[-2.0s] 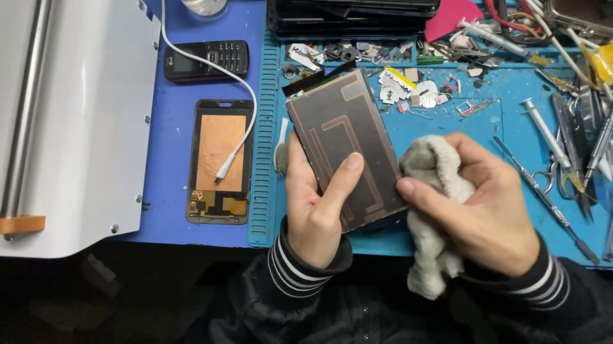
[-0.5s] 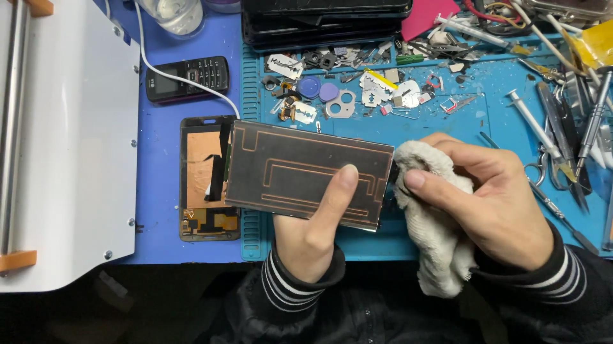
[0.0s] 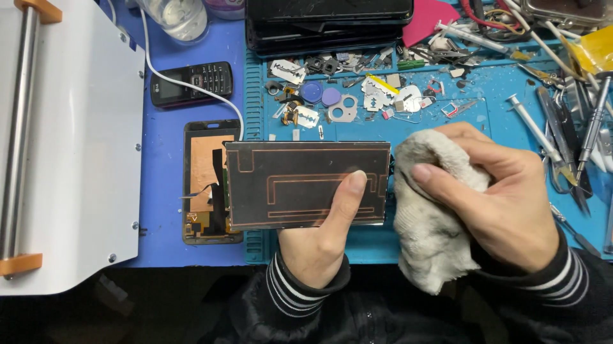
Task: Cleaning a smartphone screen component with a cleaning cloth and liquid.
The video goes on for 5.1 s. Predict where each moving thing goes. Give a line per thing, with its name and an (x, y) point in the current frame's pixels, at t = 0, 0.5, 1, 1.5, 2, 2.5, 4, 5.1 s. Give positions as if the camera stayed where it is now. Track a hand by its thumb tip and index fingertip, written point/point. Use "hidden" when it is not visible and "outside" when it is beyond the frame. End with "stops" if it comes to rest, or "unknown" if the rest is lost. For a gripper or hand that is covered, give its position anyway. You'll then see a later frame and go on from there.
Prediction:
smartphone screen panel with copper line pattern: (306, 184) (320, 188) (314, 187) (311, 185) (328, 195) (294, 200) (323, 183) (301, 179)
white cleaning cloth: (433, 210) (435, 217) (435, 214) (429, 219) (437, 211) (435, 204) (432, 211) (422, 228)
left hand: (359, 183)/(352, 173) (373, 194)/(370, 182) (367, 190)/(363, 179) (371, 193)/(368, 186) (386, 204)/(387, 186) (352, 187)/(343, 181) (373, 189)/(373, 182) (354, 178)/(358, 175)
right hand: (421, 177)/(413, 155) (404, 190)/(406, 180) (413, 182)/(403, 172) (404, 192)/(397, 190) (419, 175)/(410, 166) (430, 155)/(420, 141) (419, 175)/(411, 170) (399, 197)/(390, 189)

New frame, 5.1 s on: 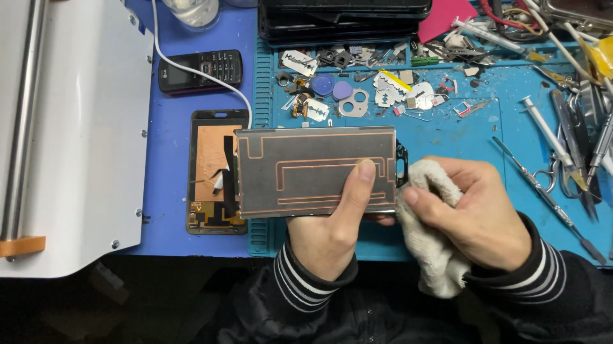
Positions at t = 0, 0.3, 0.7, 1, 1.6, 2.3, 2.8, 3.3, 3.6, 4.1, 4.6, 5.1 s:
smartphone screen panel with copper line pattern: (316, 172) (314, 169) (331, 178) (334, 181) (331, 153) (373, 184) (375, 185) (367, 201) stops
white cleaning cloth: (433, 227) (441, 226) (443, 217) (445, 215) (489, 220) (530, 257) (478, 246) (499, 231) (485, 231) (437, 205) stops
left hand: (371, 174)/(374, 171) (365, 169)/(372, 169) (390, 187)/(393, 179) (390, 188)/(395, 192) (363, 172)/(362, 166) (386, 245)/(318, 151) (398, 253)/(412, 206) (406, 247)/(410, 176) (419, 243)/(407, 177) (413, 242)/(407, 176) (415, 244)/(405, 176) (417, 245)/(407, 179)
right hand: (411, 195)/(402, 187) (425, 185)/(409, 181) (427, 177)/(415, 172) (427, 174)/(420, 172) (479, 184)/(467, 167) (534, 225)/(521, 212) (480, 273)/(463, 242) (493, 273)/(483, 225) (498, 260)/(467, 225) (460, 226)/(439, 207) (464, 229)/(437, 210) (465, 238)/(436, 218)

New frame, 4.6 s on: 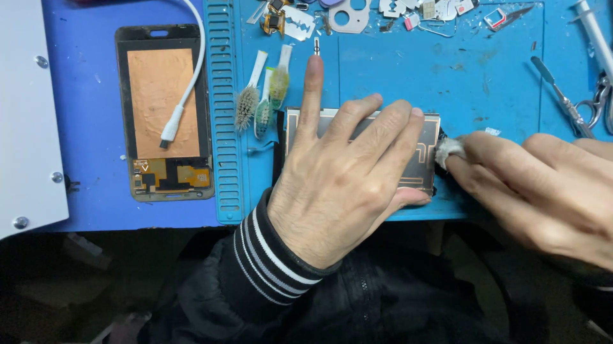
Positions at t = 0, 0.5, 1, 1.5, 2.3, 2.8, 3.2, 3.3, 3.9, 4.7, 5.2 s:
white cleaning cloth: (449, 151) (451, 151) (450, 147) (455, 174) (453, 146) (455, 121) (447, 142) (442, 149) (441, 150) (446, 116) (451, 149)
left hand: (425, 199)/(419, 111) (427, 200)/(421, 114) (425, 193)/(417, 109) (427, 193)/(419, 109) (430, 194)/(423, 108) (433, 191)/(432, 93) (434, 202)/(428, 106) stops
right hand: (487, 177)/(454, 155) (487, 187)/(452, 164) (474, 172)/(458, 152) (492, 215)/(460, 183) (485, 176)/(460, 155) (481, 157)/(464, 128) (480, 167)/(455, 140) (473, 171)/(455, 151) (471, 169)/(450, 151) (478, 151)/(456, 126) (461, 171)/(455, 151)

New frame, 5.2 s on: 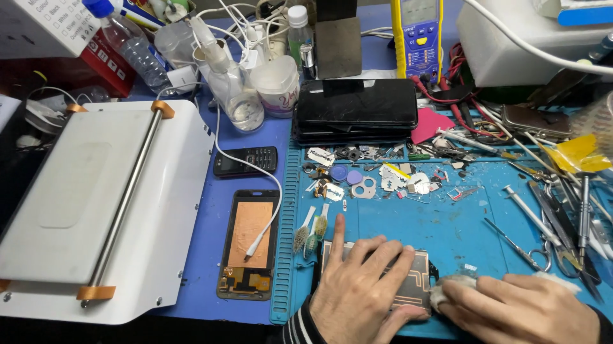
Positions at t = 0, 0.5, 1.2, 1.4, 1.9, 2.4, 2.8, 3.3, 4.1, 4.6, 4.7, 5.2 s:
white cleaning cloth: (447, 290) (439, 263) (438, 267) (437, 271) (439, 276) (436, 263) (436, 264) (437, 269) (439, 286) (443, 281) (443, 284) (447, 323)
right hand: (461, 310)/(450, 290) (469, 293)/(446, 269) (469, 297)/(443, 275) (468, 293)/(441, 269) (465, 300)/(444, 280) (457, 280)/(437, 258) (459, 282)/(438, 263) (464, 294)/(440, 270) (470, 306)/(444, 281) (463, 294)/(446, 283) (461, 300)/(451, 292) (471, 336)/(454, 321)

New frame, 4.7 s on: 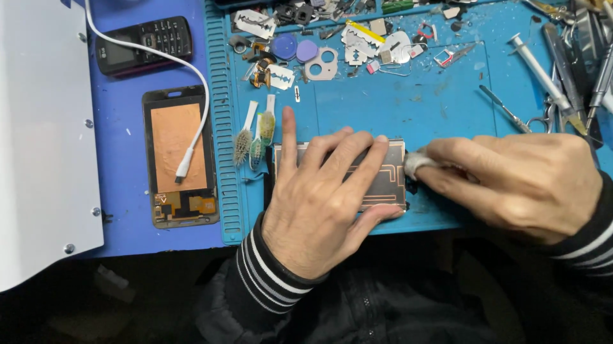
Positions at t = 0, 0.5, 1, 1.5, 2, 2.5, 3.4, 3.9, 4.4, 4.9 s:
white cleaning cloth: (420, 163) (421, 206) (426, 193) (412, 174) (421, 178) (433, 171) (420, 162) (414, 154) (439, 174) (425, 201)
right hand: (440, 180)/(428, 171) (447, 216)/(429, 203) (455, 214)/(434, 198) (436, 182)/(421, 173) (452, 190)/(428, 180) (469, 185)/(436, 175) (461, 195)/(423, 165) (439, 169)/(420, 157) (458, 203)/(439, 185) (465, 230)/(427, 208)

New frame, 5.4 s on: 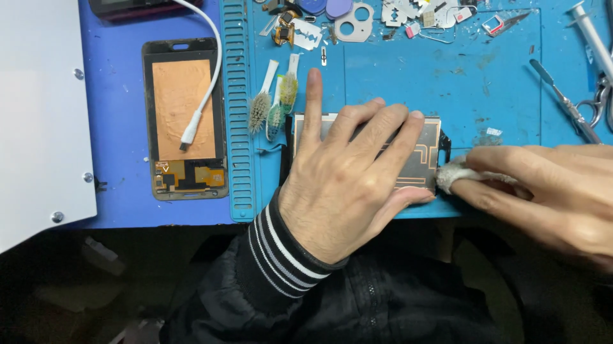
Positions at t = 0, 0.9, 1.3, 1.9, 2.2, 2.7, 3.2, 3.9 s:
white cleaning cloth: (455, 176) (466, 175) (462, 174) (443, 164) (447, 160) stops
left hand: (427, 196)/(414, 114) (431, 194)/(419, 115) (432, 194)/(419, 113) (433, 205)/(421, 112) (437, 205)/(421, 112) (439, 205)/(425, 113) (435, 203)/(424, 111) (435, 203)/(423, 110)
right hand: (493, 203)/(459, 186) (505, 194)/(467, 181) (503, 196)/(467, 181) (479, 172)/(451, 172) (482, 166)/(450, 164) (475, 169)/(452, 163) (476, 166)/(445, 163) (475, 165)/(446, 163)

